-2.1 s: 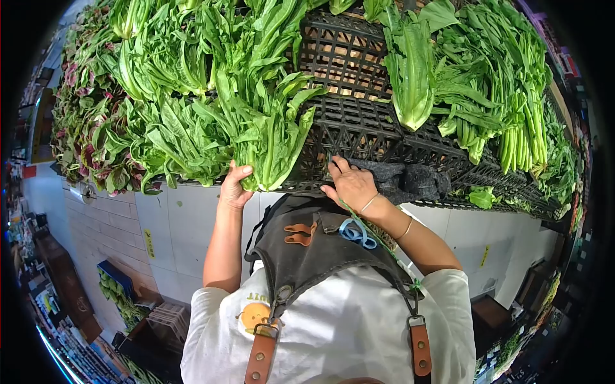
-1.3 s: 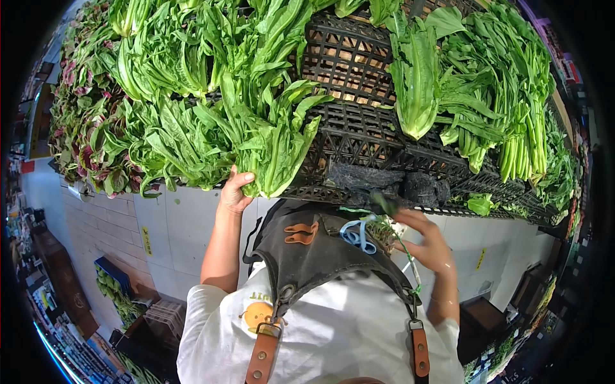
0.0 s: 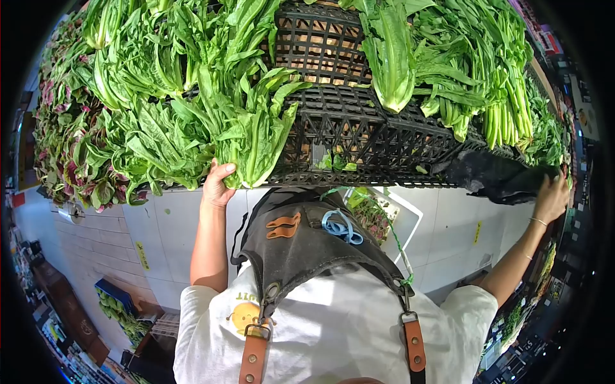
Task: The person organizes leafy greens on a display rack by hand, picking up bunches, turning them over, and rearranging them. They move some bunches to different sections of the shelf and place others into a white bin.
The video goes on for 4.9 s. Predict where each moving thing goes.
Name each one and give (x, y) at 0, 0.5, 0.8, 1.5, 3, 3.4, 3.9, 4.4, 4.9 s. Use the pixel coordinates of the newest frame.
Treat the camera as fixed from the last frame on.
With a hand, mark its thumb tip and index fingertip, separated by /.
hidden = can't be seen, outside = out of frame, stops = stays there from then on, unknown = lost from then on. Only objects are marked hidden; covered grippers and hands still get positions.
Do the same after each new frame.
dark gray cloth: (495, 177) (468, 170) stops
small green leaf scraps: (336, 162) (338, 163) (339, 163) (342, 164) (344, 168) (412, 215) hidden hidden hidden
right hand: (550, 174)/(562, 172) (344, 170)/(324, 165) (345, 168)/(326, 165) (357, 172)/(354, 167) (356, 168)/(350, 164) (427, 215)/(419, 210) (419, 243)/(417, 247) (408, 229)/(418, 236) (365, 183)/(363, 172)

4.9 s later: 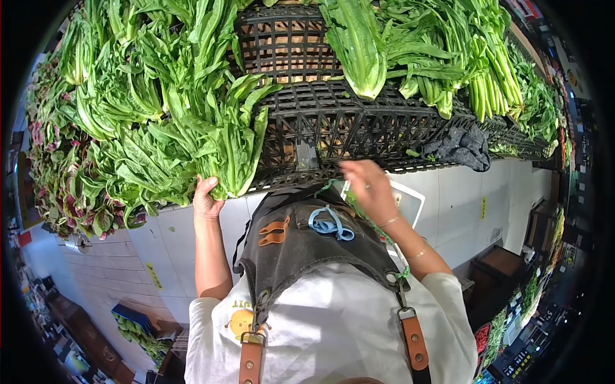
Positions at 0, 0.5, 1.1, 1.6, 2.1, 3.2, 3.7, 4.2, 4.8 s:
left hand: (214, 180)/(213, 154) (210, 179)/(212, 156) (212, 180)/(211, 155) (212, 180)/(212, 155) (211, 180)/(215, 155) (213, 183)/(216, 158) (217, 180)/(213, 157) (219, 180)/(216, 157) (237, 184)/(231, 159)
right hand: (349, 176)/(346, 166) (294, 172)/(314, 140) (293, 173)/(308, 140) (290, 172)/(309, 139) (291, 161)/(314, 130) (405, 212)/(411, 200) (336, 171)/(326, 159) (333, 165)/(325, 153) (370, 181)/(361, 164)

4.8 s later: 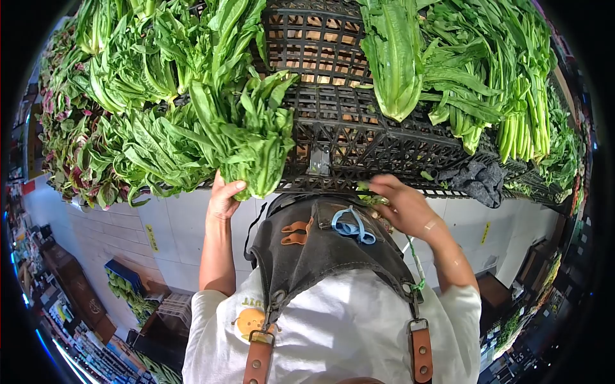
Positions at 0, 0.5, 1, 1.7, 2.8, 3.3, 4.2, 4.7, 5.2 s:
leafy lettuce bunch: (252, 144) (279, 141) (275, 152) (275, 165) stops
large broad-leaved lettuce head: (394, 63) (394, 63) (394, 63) (394, 63) (299, 18) (284, 46) stops
small loose-leaved lettuce: (456, 84) (456, 84) (456, 84) (456, 84) (456, 84) (456, 84) (450, 83) (373, 151) (338, 143)
long-leaved lettuce head: hidden hidden hidden hidden hidden (487, 126) (498, 110) (516, 120) (476, 121)
left hand: (244, 184)/(242, 154) (281, 179)/(267, 142) (267, 171)/(261, 164) (294, 224)/(299, 202) (280, 220)/(285, 197) (300, 221)/(308, 203) (411, 91)/(406, 59) (379, 184)/(357, 165) (343, 171)/(323, 168)
right hand: (377, 206)/(372, 187) (319, 172)/(322, 140) (303, 170)/(312, 144) (340, 207)/(333, 154) (288, 75)/(314, 44) (300, 85)/(315, 57) (478, 140)/(502, 127) (511, 163)/(512, 139) (475, 191)/(498, 138)

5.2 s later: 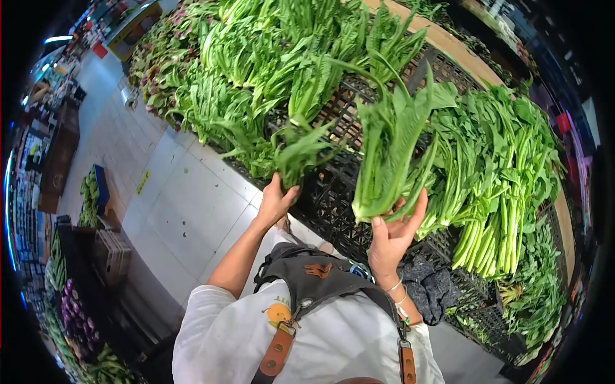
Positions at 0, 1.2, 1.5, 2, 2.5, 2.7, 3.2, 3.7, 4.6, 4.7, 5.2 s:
small loose-leaved lettuce: (300, 158) (294, 155) (292, 157) (290, 158) (300, 168) (305, 172) (316, 180) (337, 191) (328, 167) (322, 161) (311, 169)
long-leaved lettuce head: (389, 154) (347, 96) (340, 103) stops
compact lettuce head: (415, 181) (415, 181) (415, 181) (426, 174) (455, 139) (437, 112) (369, 108) (368, 122) stops
left hand: (295, 187)/(284, 177) (290, 183)/(281, 174) (295, 187)/(284, 181) (293, 186)/(284, 177) (293, 194)/(279, 182) (292, 195)/(279, 179) (289, 198)/(279, 174) (311, 210)/(314, 171) (312, 185)/(306, 154) (309, 180)/(297, 148) (308, 191)/(289, 146)
right hand: (375, 217)/(422, 189) (324, 140)/(333, 116) (339, 160)/(347, 137) (405, 192)/(398, 179) (471, 152)/(487, 139) (423, 143)/(454, 126) (354, 162)/(346, 154) (383, 168)/(377, 155) (372, 159)/(371, 157) (372, 159)/(371, 157) (379, 156)/(378, 151)

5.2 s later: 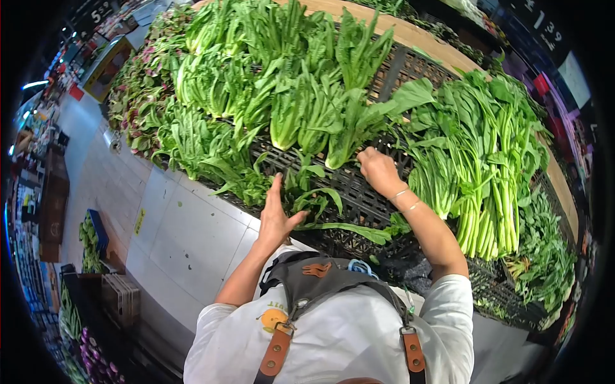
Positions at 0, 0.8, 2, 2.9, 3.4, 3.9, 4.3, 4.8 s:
lettuce head with splayed leaf: (430, 178) (430, 178) (420, 171) (411, 55) (385, 65) (424, 57) (373, 136) (380, 136)
slender pale-stemmed lettuce head: hidden hidden (443, 214) (460, 220) (442, 215) (450, 215) (449, 218) (472, 213)
left hand: (303, 213)/(277, 174) (321, 231)/(316, 207) (416, 199)/(405, 160) (408, 91)/(395, 39) (377, 99)/(368, 66) (424, 84)/(419, 54) (360, 168)/(351, 146) (378, 186)/(374, 151)
right hand: (366, 166)/(364, 161) (382, 183)/(380, 179) (421, 244)/(444, 225) (474, 257)/(466, 248) (456, 252)/(445, 240) (458, 257)/(448, 246) (449, 256)/(444, 238) (457, 257)/(459, 229)

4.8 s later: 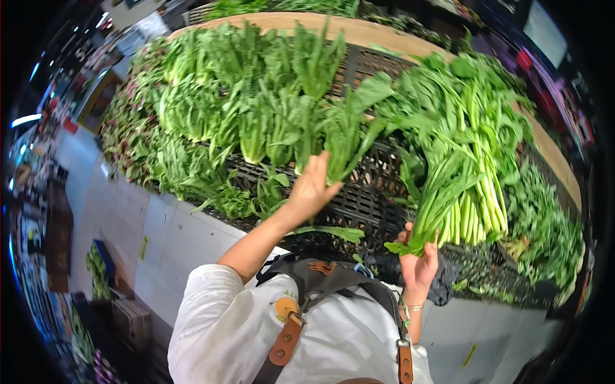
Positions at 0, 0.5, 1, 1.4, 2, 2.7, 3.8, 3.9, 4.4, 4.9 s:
slender pale-stemmed lettuce head: (440, 197) (378, 168) (276, 165) (114, 187) (103, 193) (113, 148) (163, 109) (163, 109) (163, 109) hidden
long lettuce head with pale base: hidden hidden (173, 116) (173, 116) (159, 101) (180, 82) (336, 56) (339, 61) (270, 86) hidden
left hand: (338, 185)/(326, 151) (375, 202)/(370, 180) (252, 181)/(273, 167) (113, 202)/(125, 191) (103, 205)/(111, 197) (113, 161)/(121, 153) (152, 123)/(141, 112) (142, 125)/(132, 116) (129, 149)/(124, 139) (180, 210)/(181, 210)
right hand: (427, 244)/(429, 216) (415, 229)/(418, 212) (440, 212)/(444, 200) (150, 130)/(144, 126) (153, 116)/(155, 115) (182, 64)/(180, 57) (346, 76)/(329, 68) (345, 83)/(334, 77) (283, 121)/(278, 105) (305, 238)/(316, 237)

